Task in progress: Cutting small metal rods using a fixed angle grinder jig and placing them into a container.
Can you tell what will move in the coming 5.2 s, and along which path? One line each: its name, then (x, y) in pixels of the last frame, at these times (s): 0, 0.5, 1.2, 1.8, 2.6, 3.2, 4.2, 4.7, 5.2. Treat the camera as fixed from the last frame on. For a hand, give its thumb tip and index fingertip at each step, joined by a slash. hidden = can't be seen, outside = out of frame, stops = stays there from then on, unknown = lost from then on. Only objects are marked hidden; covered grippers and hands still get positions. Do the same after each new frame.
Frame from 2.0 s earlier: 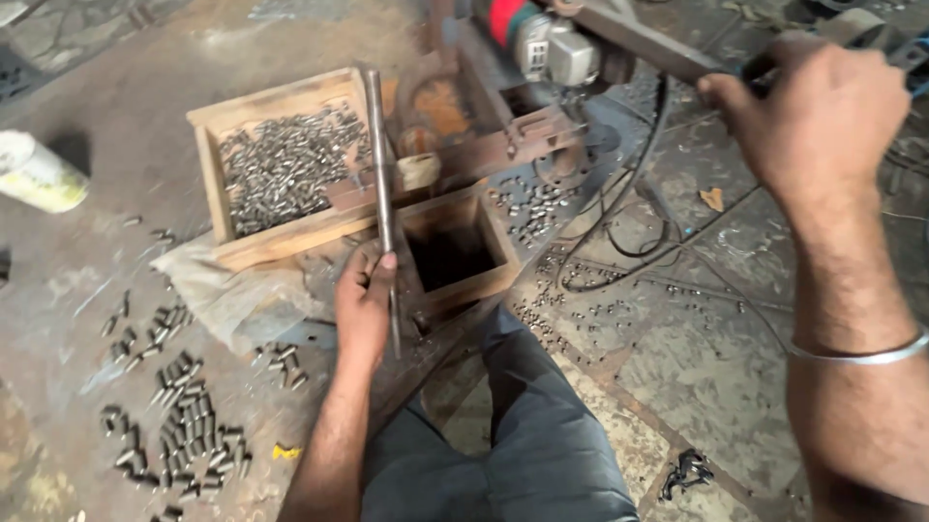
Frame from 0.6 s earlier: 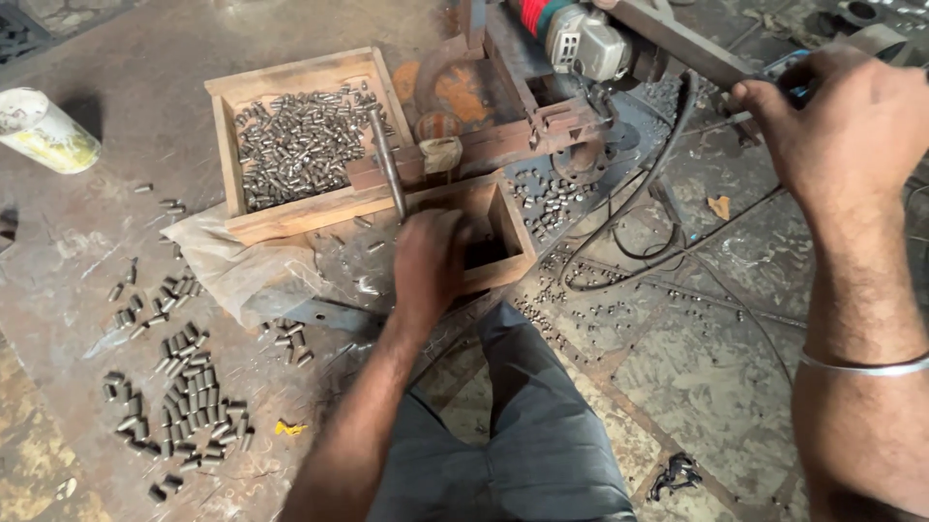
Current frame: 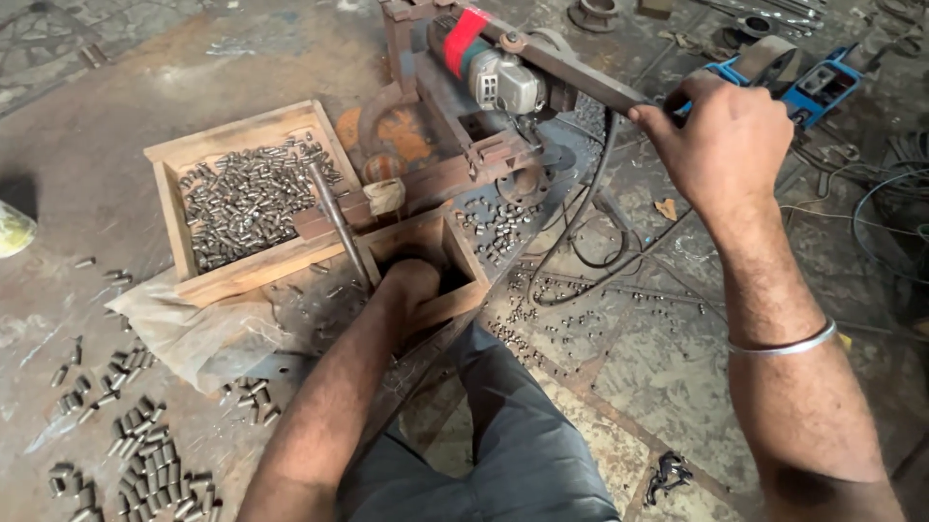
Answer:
long steel tube: (350, 244) (350, 244) (350, 244) (350, 244) (331, 243) (429, 166) stops
angle grinder with red tape and lever handle: (511, 80) (512, 81) (508, 88) (510, 88) (513, 78) (520, 80) (519, 99) stops
left hand: (446, 265)/(448, 263) (433, 261)/(433, 264) (306, 139)/(304, 143) (311, 157)/(306, 145) (326, 266)/(323, 256) (411, 177)/(399, 165) (431, 176)/(417, 178) stops
right hand: (636, 118)/(680, 115) (630, 120)/(672, 117) (624, 125)/(669, 119) (626, 130)/(674, 119) (640, 109)/(686, 102) (643, 111)/(695, 100) (624, 169)/(669, 158) (619, 181)/(659, 168) (612, 184)/(648, 169)

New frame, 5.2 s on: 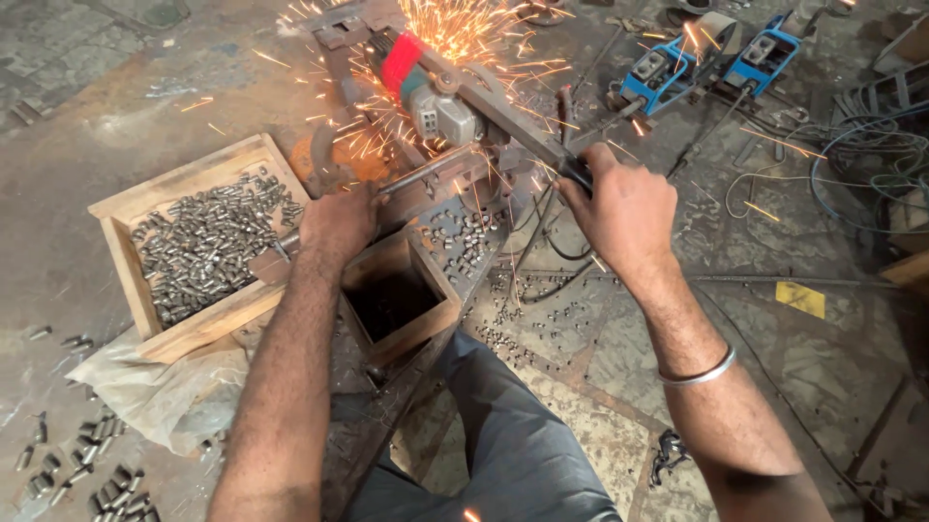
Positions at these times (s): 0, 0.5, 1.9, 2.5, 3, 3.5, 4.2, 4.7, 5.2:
right hand: (555, 186)/(588, 166) (532, 215)/(563, 196) (381, 279)/(396, 234) (382, 280)/(398, 234) (384, 275)/(400, 240) (384, 274)/(400, 241) (426, 257)/(446, 234) (551, 202)/(587, 157) (551, 192)/(579, 168)

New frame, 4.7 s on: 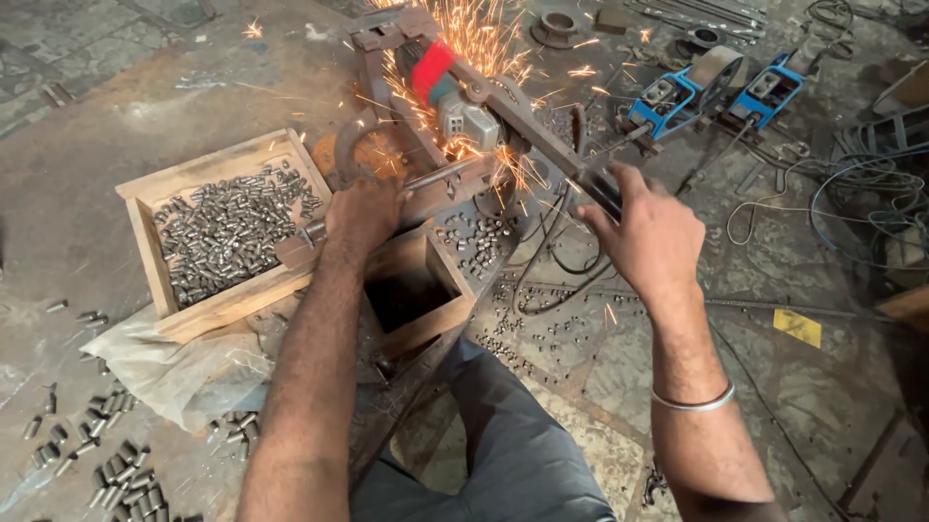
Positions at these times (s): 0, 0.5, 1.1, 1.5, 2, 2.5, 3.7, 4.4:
right hand: (580, 209)/(617, 167) (578, 200)/(606, 179) (574, 199)/(601, 179) (574, 199)/(600, 179) (575, 199)/(599, 183) (576, 200)/(598, 182) (576, 204)/(600, 185) (587, 181)/(616, 162)

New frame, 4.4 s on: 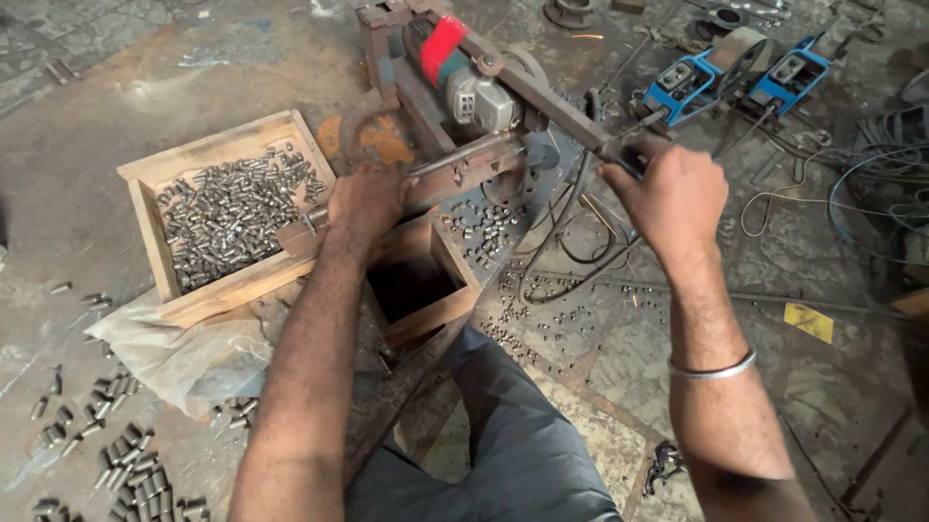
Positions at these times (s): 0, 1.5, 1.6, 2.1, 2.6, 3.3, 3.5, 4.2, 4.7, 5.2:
long steel tube: (405, 175) (167, 270) (139, 275) (266, 261) (487, 230) (434, 289) (327, 276) (327, 284) (324, 281) (329, 276)
angle grinder with red tape and lever handle: (486, 99) (499, 84) (496, 84) (501, 75) (513, 74) (510, 76) (488, 82) (494, 85) (493, 87) (488, 90)
left hand: (415, 184)/(398, 175) (175, 268)/(174, 275) (157, 265)/(158, 272) (275, 277)/(281, 277) (488, 233)/(490, 243) (436, 318)/(433, 290) (342, 311)/(348, 317) (347, 300)/(335, 286) (345, 298)/(336, 284) (350, 301)/(346, 286)
right hand: (600, 171)/(631, 153) (656, 60)/(664, 87) (656, 64)/(655, 99) (662, 51)/(668, 75) (657, 64)/(698, 52) (648, 78)/(686, 62) (652, 81)/(683, 67) (664, 69)/(671, 80) (668, 80)/(673, 89) (658, 83)/(663, 81)

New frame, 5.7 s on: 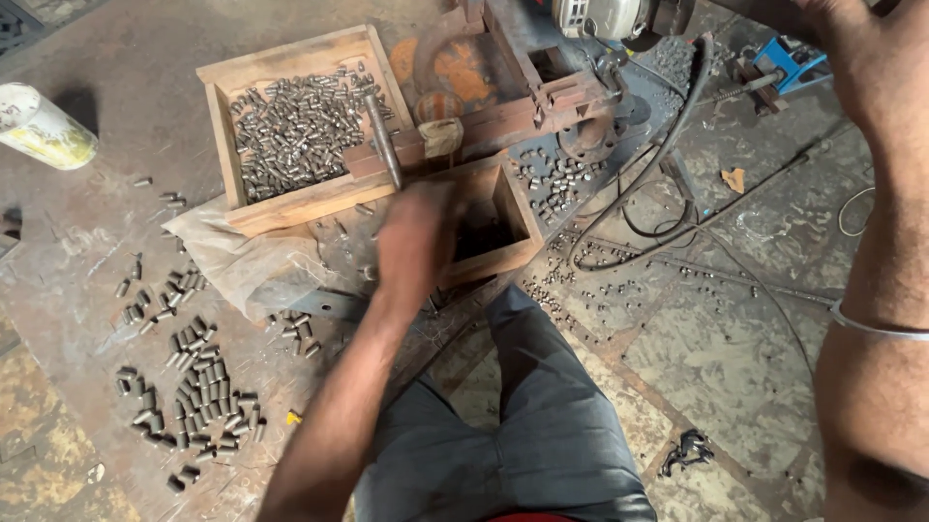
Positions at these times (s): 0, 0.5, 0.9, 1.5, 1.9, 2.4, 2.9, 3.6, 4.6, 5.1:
long steel tube: (398, 188) (398, 188) (398, 188) (398, 188) (398, 188) (398, 188) (363, 182) (504, 107) stops
angle grinder with red tape and lever handle: (605, 12) (608, 11) (604, 15) (603, 19) (599, 18) (599, 10) (612, 10) (627, 2) (610, 25) (608, 28)
left hand: (451, 215)/(447, 196) (476, 216)/(474, 218) (471, 225)/(470, 224) (367, 80)/(362, 85) (374, 88)/(375, 106) (392, 227)/(388, 225) (370, 221)/(370, 216) (468, 125)/(455, 109) (500, 114)/(490, 112) (506, 114)/(487, 115)
right hand: (822, 16)/(824, 10) (813, 34)/(861, 17) (797, 30)/(848, 21) (791, 35)/(829, 30) (787, 32)/(827, 31) (795, 32)/(837, 23) (797, 13)/(854, 7) (799, 20)/(859, 18) (721, 119)/(774, 103) (708, 135)/(750, 120)

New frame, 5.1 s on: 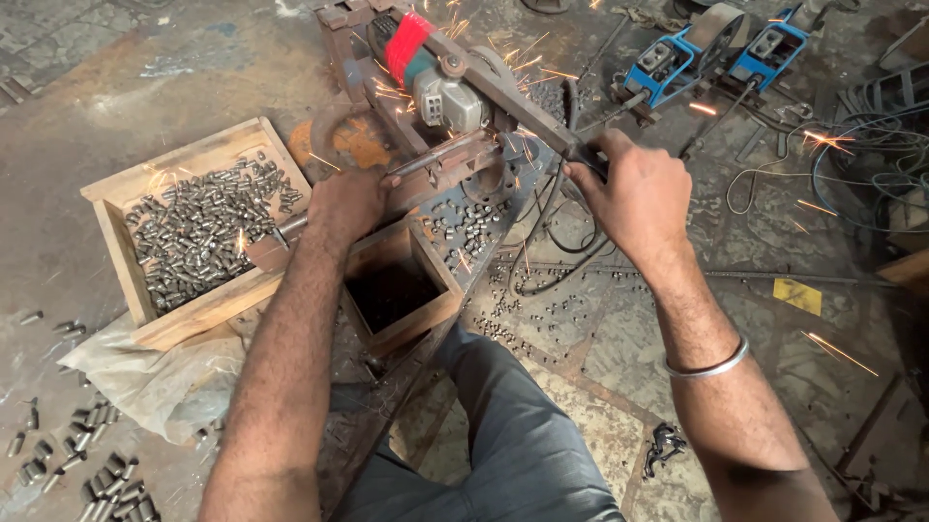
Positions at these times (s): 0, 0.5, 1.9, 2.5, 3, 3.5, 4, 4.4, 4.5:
angle grinder with red tape and lever handle: (456, 97) (445, 92) (432, 95) (437, 95) stops

